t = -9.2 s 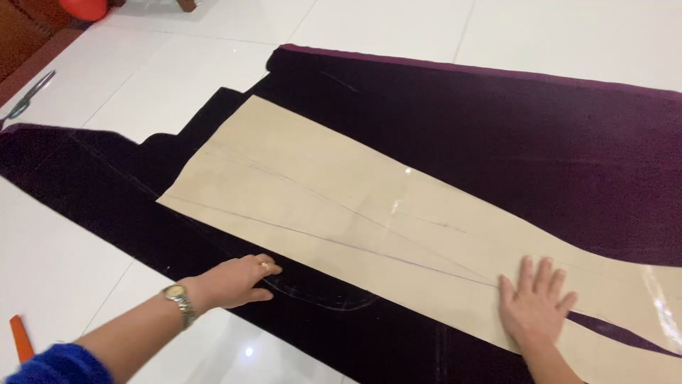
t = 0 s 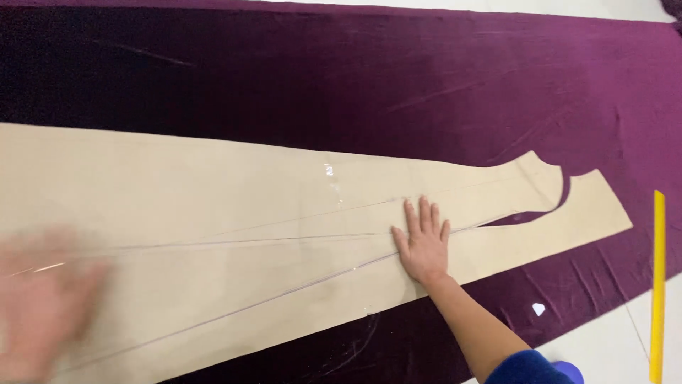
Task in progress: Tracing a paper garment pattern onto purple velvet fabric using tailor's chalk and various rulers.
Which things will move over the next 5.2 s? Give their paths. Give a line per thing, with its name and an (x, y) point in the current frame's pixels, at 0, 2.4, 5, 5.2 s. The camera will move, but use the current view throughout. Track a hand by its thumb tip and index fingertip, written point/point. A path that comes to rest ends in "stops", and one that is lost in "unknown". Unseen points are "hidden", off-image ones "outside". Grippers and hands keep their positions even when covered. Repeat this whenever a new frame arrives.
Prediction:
beige paper garment pattern: (336, 240) (330, 227) (435, 212) (415, 214)
orange curved ruler: hidden outside (340, 199) (331, 203)
left hand: (109, 268)/(70, 236) (35, 324)/(29, 274) (358, 250)/(353, 224) (357, 224)/(353, 200)
right hand: (393, 227)/(408, 199) (425, 213)/(429, 193) (549, 173)/(550, 176) (546, 175)/(548, 178)

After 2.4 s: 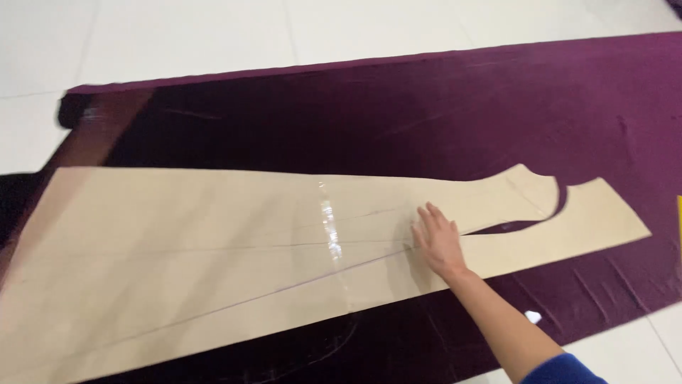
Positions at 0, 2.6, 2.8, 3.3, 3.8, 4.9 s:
beige paper garment pattern: (325, 243) (408, 236) (391, 238) (415, 236) (412, 236) (379, 253)
orange curved ruler: (75, 160) (338, 219) (324, 223) (311, 234) (316, 230) (340, 221)
left hand: (87, 299)/(89, 265) (356, 267)/(351, 242) (351, 241)/(348, 220) (305, 247)/(297, 224) (311, 244)/(303, 221) (354, 189)/(348, 193)
right hand: (412, 228)/(416, 210) (551, 188)/(553, 191) (550, 190)/(552, 193) (559, 188)/(559, 191) stops

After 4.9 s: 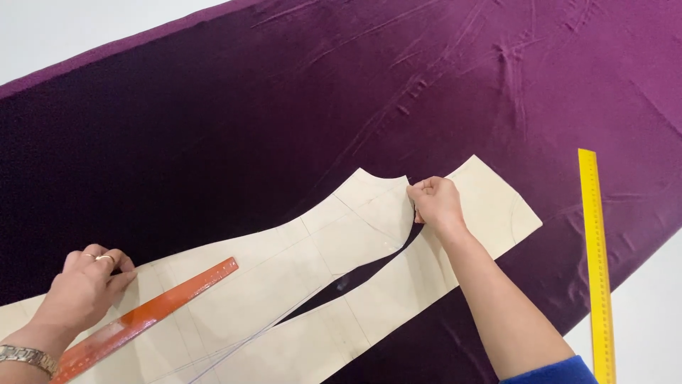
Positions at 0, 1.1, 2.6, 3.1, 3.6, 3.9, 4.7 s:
beige paper garment pattern: (245, 304) (16, 371) stops
left hand: (132, 273)/(131, 278) (218, 361)/(202, 311) outside outside outside outside outside
right hand: (414, 192)/(413, 195) (337, 318)/(330, 273) unknown

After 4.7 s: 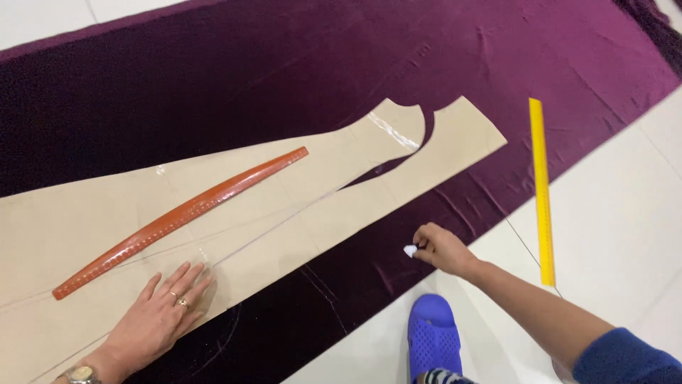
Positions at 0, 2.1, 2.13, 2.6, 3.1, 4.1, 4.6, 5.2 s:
yellow straight ruler: (541, 192) hidden hidden hidden (545, 158) (545, 158) hidden hidden
white tailor's chalk: (410, 251) hidden hidden hidden (450, 140) (388, 118) (349, 107) (313, 117)

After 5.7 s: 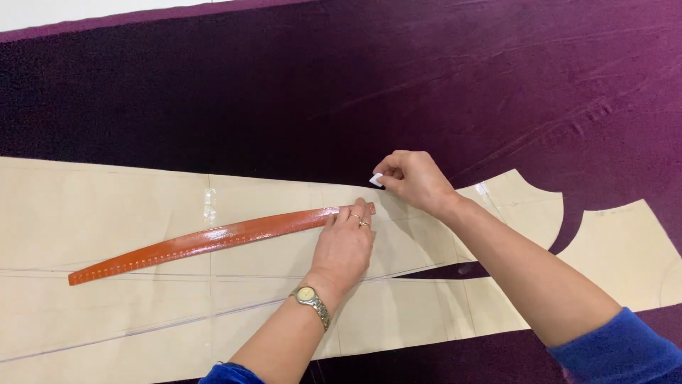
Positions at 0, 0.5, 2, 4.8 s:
white tailor's chalk: (376, 179) (372, 182) (431, 186) (322, 189)
left hand: (370, 237)/(366, 212) (393, 238)/(378, 205) (384, 235)/(380, 197) outside
right hand: (381, 182)/(375, 174) (377, 187)/(373, 181) (435, 187)/(432, 179) (313, 192)/(318, 199)

